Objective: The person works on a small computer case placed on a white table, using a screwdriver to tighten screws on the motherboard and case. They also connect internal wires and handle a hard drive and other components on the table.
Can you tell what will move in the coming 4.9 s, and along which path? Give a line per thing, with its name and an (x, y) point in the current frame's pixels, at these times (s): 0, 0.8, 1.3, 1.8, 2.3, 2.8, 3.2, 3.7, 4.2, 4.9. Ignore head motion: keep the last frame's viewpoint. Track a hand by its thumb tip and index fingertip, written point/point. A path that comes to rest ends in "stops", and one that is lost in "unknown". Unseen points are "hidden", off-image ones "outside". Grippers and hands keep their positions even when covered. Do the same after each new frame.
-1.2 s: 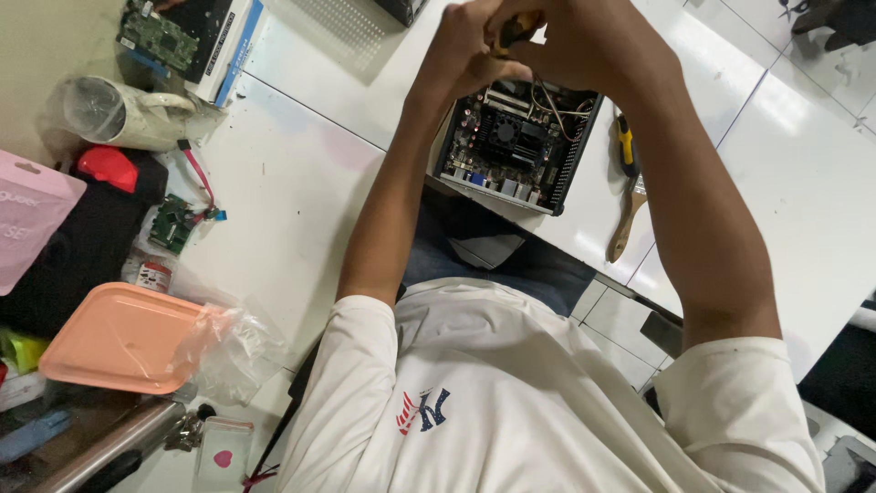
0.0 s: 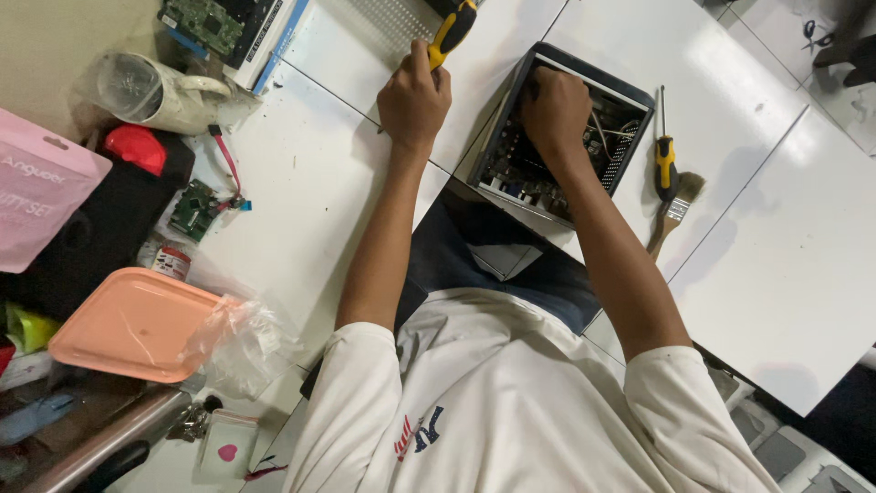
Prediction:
small open black computer case: (561, 137) (561, 137) (561, 137) (552, 145) (544, 153) (541, 150) (542, 149) (553, 145) stops
large yellow and black screwdriver: (441, 48) (445, 60) (445, 59) (448, 58) (441, 57) (438, 57) (445, 72) (504, 60) (513, 52) (513, 52)
left hand: (429, 66)/(422, 49) (442, 70)/(429, 58) (443, 70)/(429, 54) (446, 70)/(427, 47) (445, 67)/(423, 47) (442, 67)/(421, 54) (458, 67)/(445, 93) (541, 53)/(527, 86) (550, 58)/(518, 79) (555, 62)/(524, 77)

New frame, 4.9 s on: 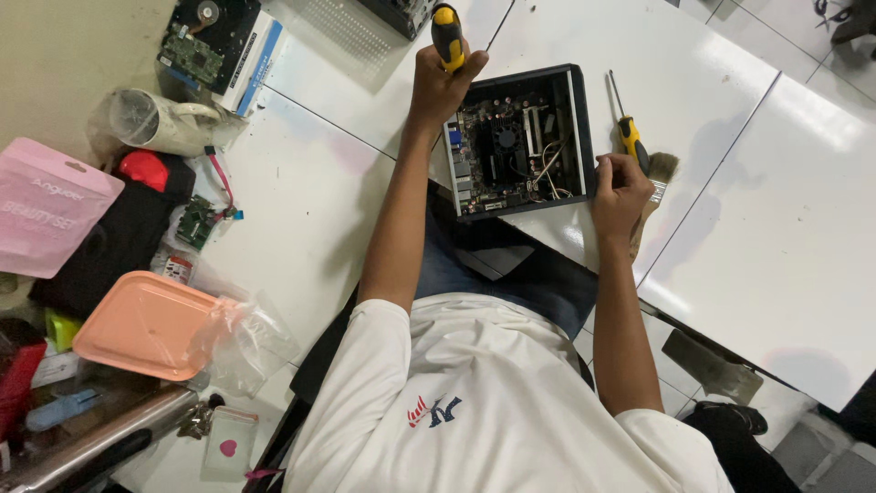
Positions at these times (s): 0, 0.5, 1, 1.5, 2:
small open black computer case: (519, 142) (519, 142) (513, 149) (513, 149) (501, 154)
large yellow and black screwdriver: (449, 49) (456, 50) (472, 62) (497, 62) (478, 79)
left hand: (486, 53)/(466, 72) (494, 58)/(465, 80) (489, 78)/(478, 75) (514, 77)/(505, 80) (494, 97)/(492, 75)
right hand: (608, 157)/(598, 161) (608, 158)/(600, 161) (582, 92)/(575, 54) (492, 63)/(512, 67) (488, 66)/(512, 78)

